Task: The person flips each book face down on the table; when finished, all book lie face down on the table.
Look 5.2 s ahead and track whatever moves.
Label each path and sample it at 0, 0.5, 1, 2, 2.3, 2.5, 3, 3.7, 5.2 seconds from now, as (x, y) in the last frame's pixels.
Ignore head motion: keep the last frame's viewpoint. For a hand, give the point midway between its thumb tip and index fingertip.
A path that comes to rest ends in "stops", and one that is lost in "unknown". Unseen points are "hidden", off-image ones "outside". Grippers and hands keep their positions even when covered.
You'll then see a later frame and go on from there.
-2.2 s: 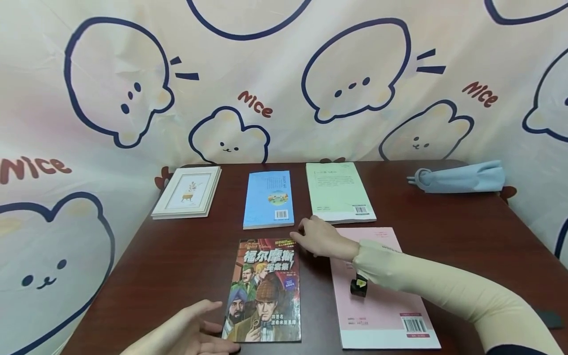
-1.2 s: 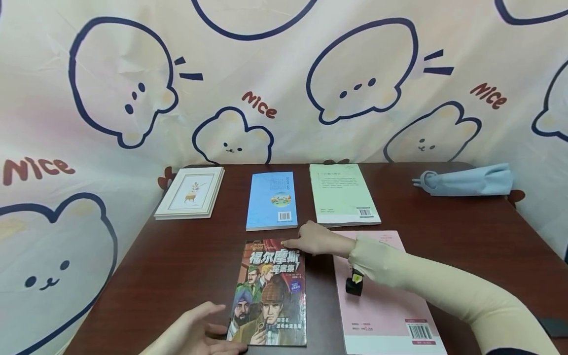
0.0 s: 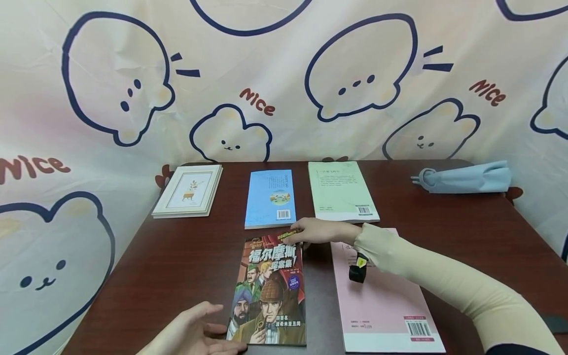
Sherlock Holmes book with illustrated front and dark green back: (271, 286) (271, 285) (271, 284) (272, 278) (274, 279) (275, 279) (274, 280) (273, 278) (269, 274)
left hand: (211, 311) (212, 311) (221, 321) (233, 329) (237, 329) (237, 328) (238, 331) (238, 324) (226, 319)
right hand: (284, 243) (282, 242) (283, 237) (284, 231) (285, 232) (288, 236) (286, 236) (295, 227) (288, 229)

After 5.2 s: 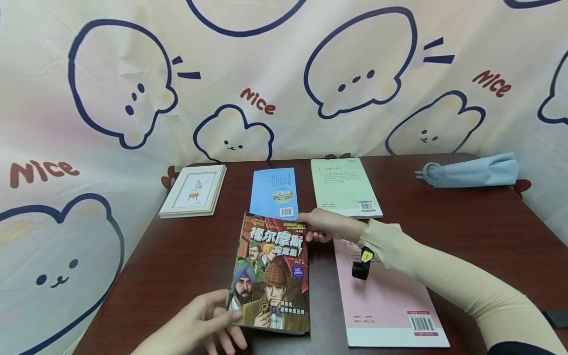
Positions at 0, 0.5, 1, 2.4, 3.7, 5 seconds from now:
left hand: (230, 313) (230, 308) (229, 311) (228, 314) (230, 319) (235, 328)

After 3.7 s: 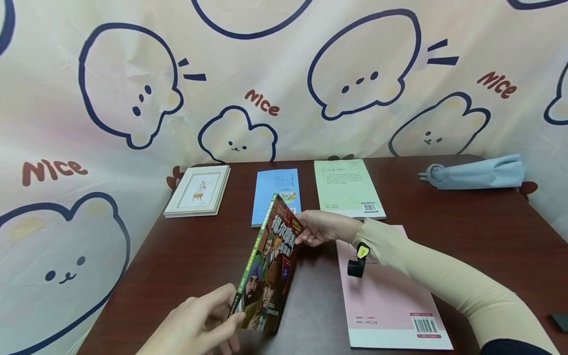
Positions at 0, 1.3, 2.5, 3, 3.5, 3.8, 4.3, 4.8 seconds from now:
Sherlock Holmes book with illustrated front and dark green back: (270, 263) (272, 268) (276, 270) (278, 268) (280, 271) (281, 273) stops
left hand: (233, 317) (238, 326) (243, 331) (242, 326) (260, 317) stops

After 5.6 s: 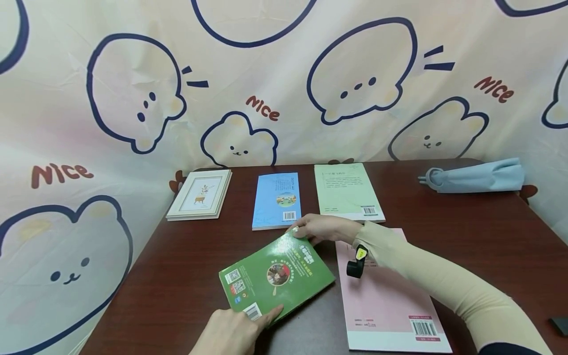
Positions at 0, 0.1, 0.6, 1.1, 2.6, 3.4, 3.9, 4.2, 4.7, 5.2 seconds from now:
left hand: (261, 323) (261, 322) (262, 322) (262, 325) (263, 320) (242, 253) (247, 257) (248, 259) (249, 262) (249, 266)
right hand: (283, 236) (284, 237) (284, 238) (283, 238) (290, 235) (329, 257) (325, 258) (325, 268) (321, 270) (319, 270)

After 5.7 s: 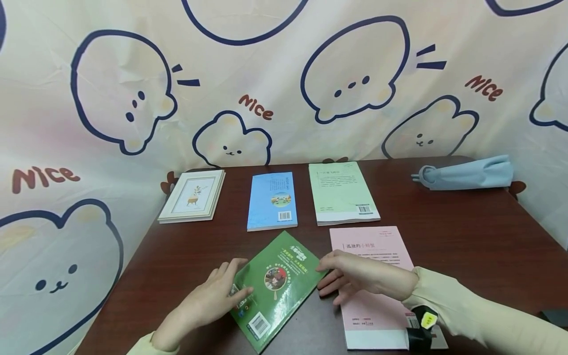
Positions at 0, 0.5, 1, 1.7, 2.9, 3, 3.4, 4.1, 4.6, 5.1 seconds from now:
left hand: (246, 275) (247, 278) (247, 281) (246, 284) (244, 289) (244, 290) (245, 292) (245, 294) (248, 298) (251, 301)
right hand: (313, 269) (312, 267) (308, 261) (305, 258) (299, 252) (299, 250) (296, 250) (293, 243) stops

